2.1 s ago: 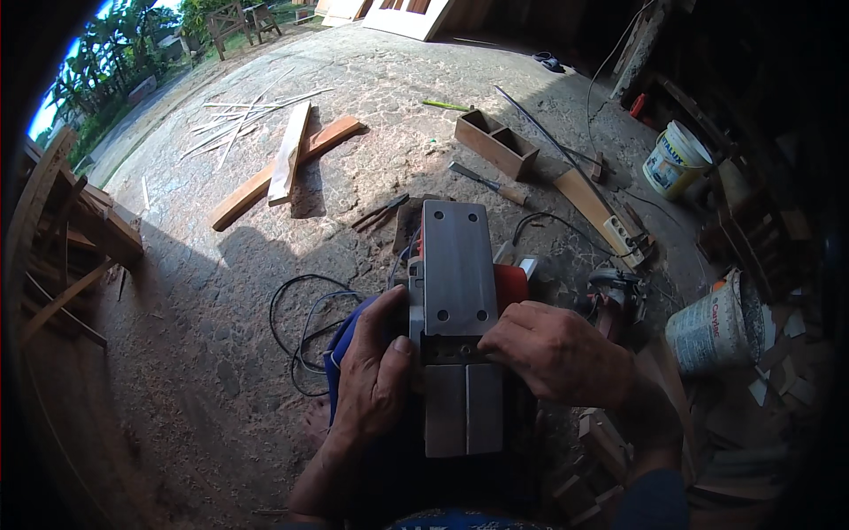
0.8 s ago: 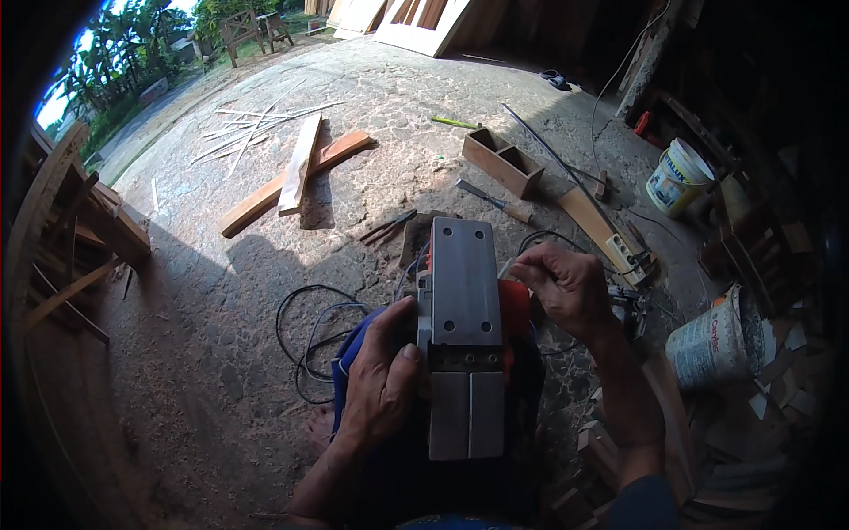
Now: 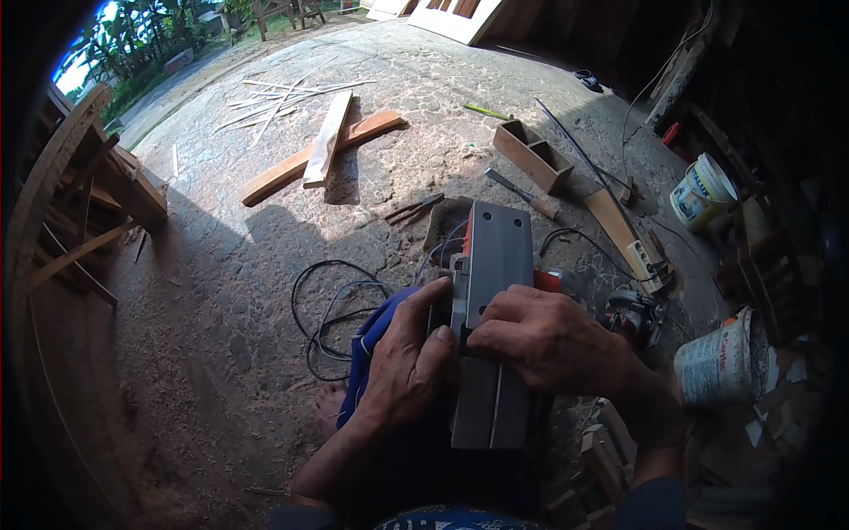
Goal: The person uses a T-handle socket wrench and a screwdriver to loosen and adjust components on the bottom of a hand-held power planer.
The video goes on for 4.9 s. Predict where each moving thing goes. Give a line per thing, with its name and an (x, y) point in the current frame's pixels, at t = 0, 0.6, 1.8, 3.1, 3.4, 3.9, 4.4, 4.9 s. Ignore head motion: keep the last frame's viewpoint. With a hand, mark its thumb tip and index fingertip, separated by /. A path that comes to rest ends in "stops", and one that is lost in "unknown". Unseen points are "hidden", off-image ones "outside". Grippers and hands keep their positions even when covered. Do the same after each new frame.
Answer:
electric power planer: (495, 318) (495, 320) (492, 319) (488, 322) (485, 323) (466, 321) (441, 315) (451, 315)
left hand: (443, 333)/(439, 288) (441, 332)/(436, 289) (439, 330)/(435, 286) (433, 330)/(430, 285) (429, 330)/(426, 286) (426, 327)/(417, 281) (413, 329)/(394, 283) (423, 329)/(407, 284)
right hand: (492, 349)/(483, 341) (491, 348)/(497, 342) (491, 349)/(494, 340) (469, 350)/(479, 335) (480, 351)/(486, 337) (492, 289)/(507, 284) (476, 360)/(478, 357) (457, 341)/(460, 332)

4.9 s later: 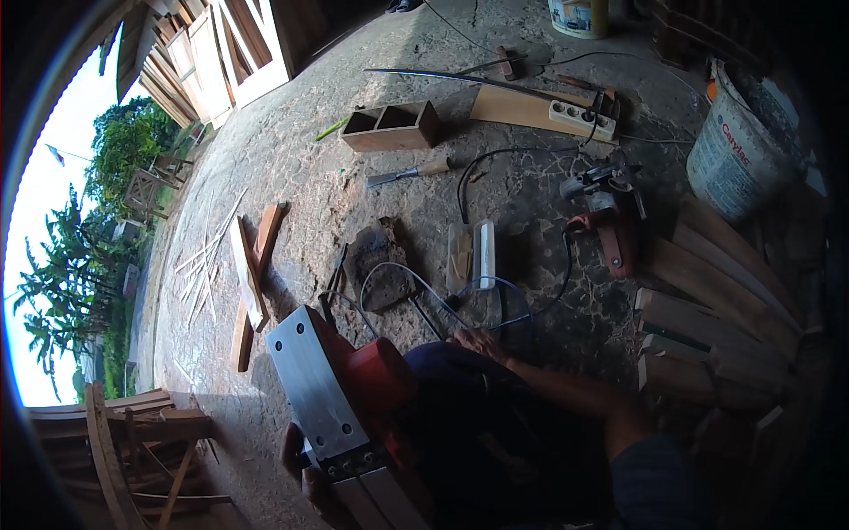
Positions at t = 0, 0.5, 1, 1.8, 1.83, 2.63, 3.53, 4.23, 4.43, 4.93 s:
electric power planer: (342, 424) (361, 419) (362, 417) (360, 421) (359, 422) (367, 415) (371, 420) (367, 426) stops
T-handle socket wrench: (428, 319) (421, 269) (411, 195) (186, 306) (185, 308) (166, 349) (160, 365) (157, 368) (162, 371) (165, 356)
left hand: (304, 471)/(294, 426) (318, 463)/(307, 417) (325, 452)/(311, 404) (323, 445)/(315, 401) (322, 445)/(314, 402) (325, 440)/(320, 398) (326, 441)/(317, 397) (322, 445)/(314, 402) stops
right hand: (453, 358)/(452, 345) (433, 347)/(413, 337) (441, 219)/(442, 226) (214, 430)/(218, 422) (215, 434)/(221, 424) (189, 488)/(158, 412) (191, 479)/(163, 447) (150, 484)/(165, 448) (167, 494)/(157, 444) (185, 469)/(198, 453)

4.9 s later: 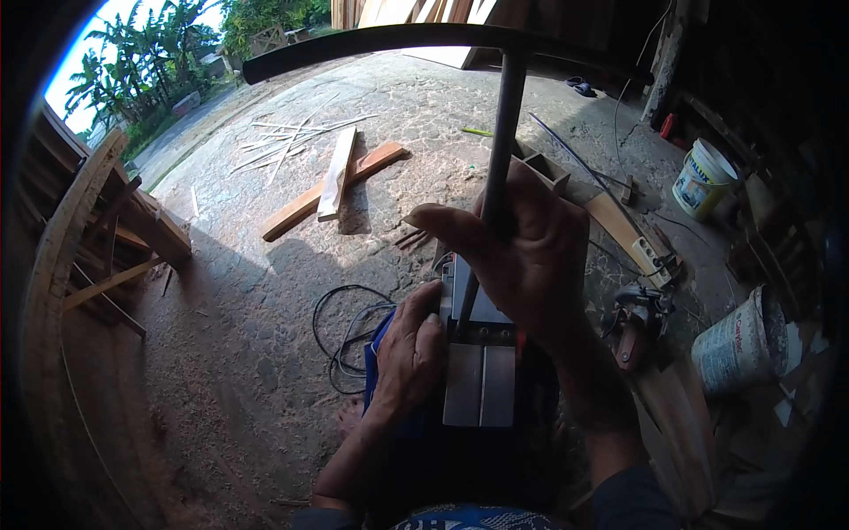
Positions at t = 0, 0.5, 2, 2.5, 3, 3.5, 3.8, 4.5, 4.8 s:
T-handle socket wrench: (501, 156) (510, 162) (558, 156) (547, 138) (520, 154) (564, 171) (562, 173) (552, 172) (579, 180)
left hand: (433, 322)/(433, 286) (432, 324)/(432, 288) (430, 325)/(439, 288) (437, 318)/(450, 287) stops
right hand: (426, 224)/(471, 223) (464, 236)/(456, 205) (570, 175)/(477, 178) (488, 150)/(495, 160) (479, 213)/(507, 196) (521, 238)/(495, 205) (470, 217)/(509, 218) (465, 227)/(501, 214) (528, 239)/(508, 210)

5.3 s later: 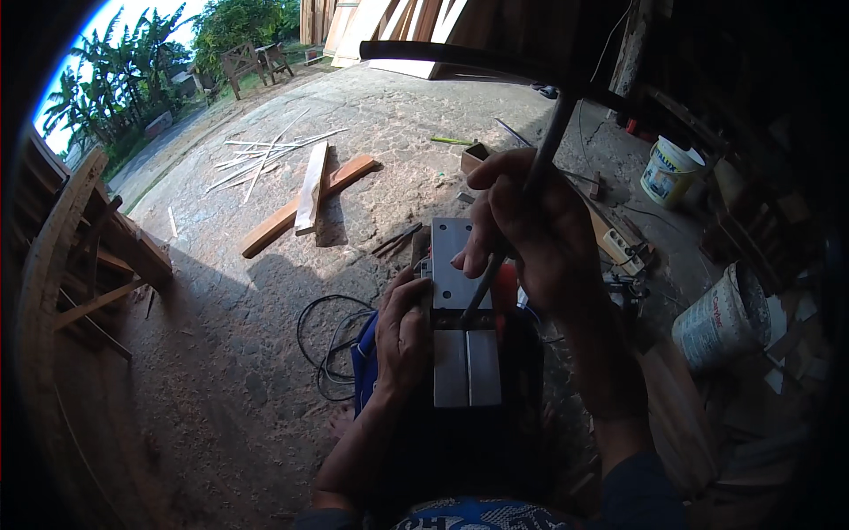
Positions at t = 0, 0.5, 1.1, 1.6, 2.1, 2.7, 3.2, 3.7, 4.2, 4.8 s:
T-handle socket wrench: (541, 170) (537, 170) (533, 165) (570, 162) (556, 163) (560, 165) (567, 163) (565, 165) (564, 169) (503, 157)
right hand: (499, 186)/(468, 176) (487, 232)/(482, 217) (495, 218)/(486, 205) (535, 203)/(523, 196) (515, 208)/(516, 204) (541, 200)/(505, 171) (500, 199)/(512, 197) (507, 207)/(518, 192) (550, 177)/(519, 144) (526, 142)/(498, 148)

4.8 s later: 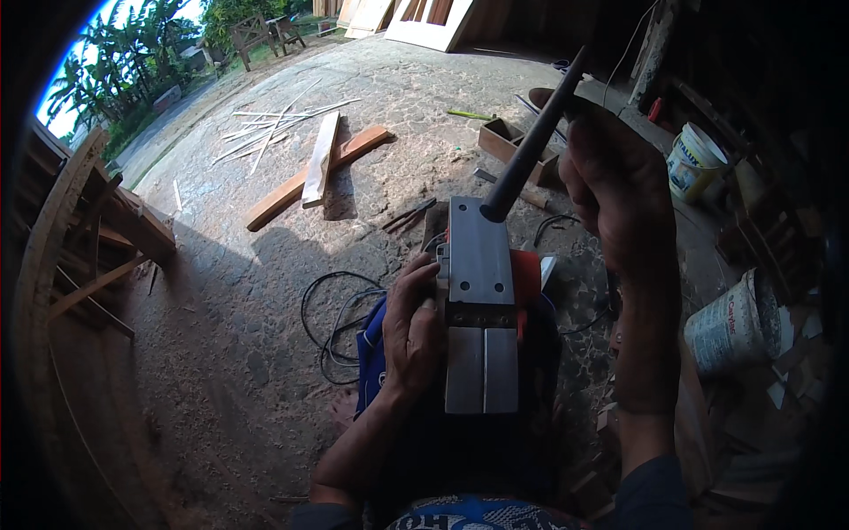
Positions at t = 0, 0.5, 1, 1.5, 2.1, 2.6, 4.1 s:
T-handle socket wrench: (550, 132) (597, 114) (573, 109) (521, 121) (505, 122) (506, 123) (528, 126)
left hand: (426, 305)/(437, 270) (434, 300)/(440, 266) (438, 299)/(444, 271) (476, 295)/(469, 277) (479, 303)/(480, 279) stops
right hand: (580, 117)/(543, 121) (643, 55)/(583, 9) (619, 56)/(553, 26) (525, 87)/(464, 52) (435, 162)/(465, 142) (442, 182)/(447, 155) (484, 145)/(450, 118)

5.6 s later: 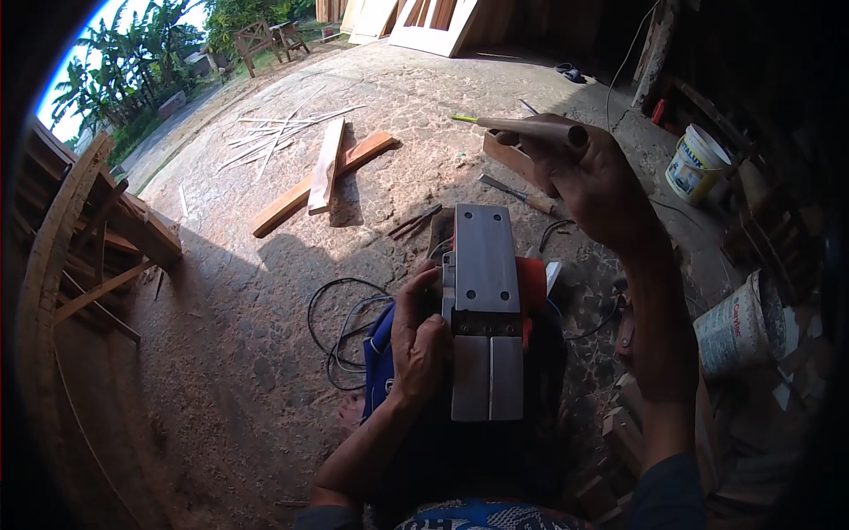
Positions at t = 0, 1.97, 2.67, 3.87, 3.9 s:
T-handle socket wrench: (550, 143) (605, 140) (569, 146) (548, 135) (545, 136)
right hand: (519, 140)/(504, 145) (659, 34)/(593, 8) (570, 14)/(536, 2) outside/(534, 5) outside

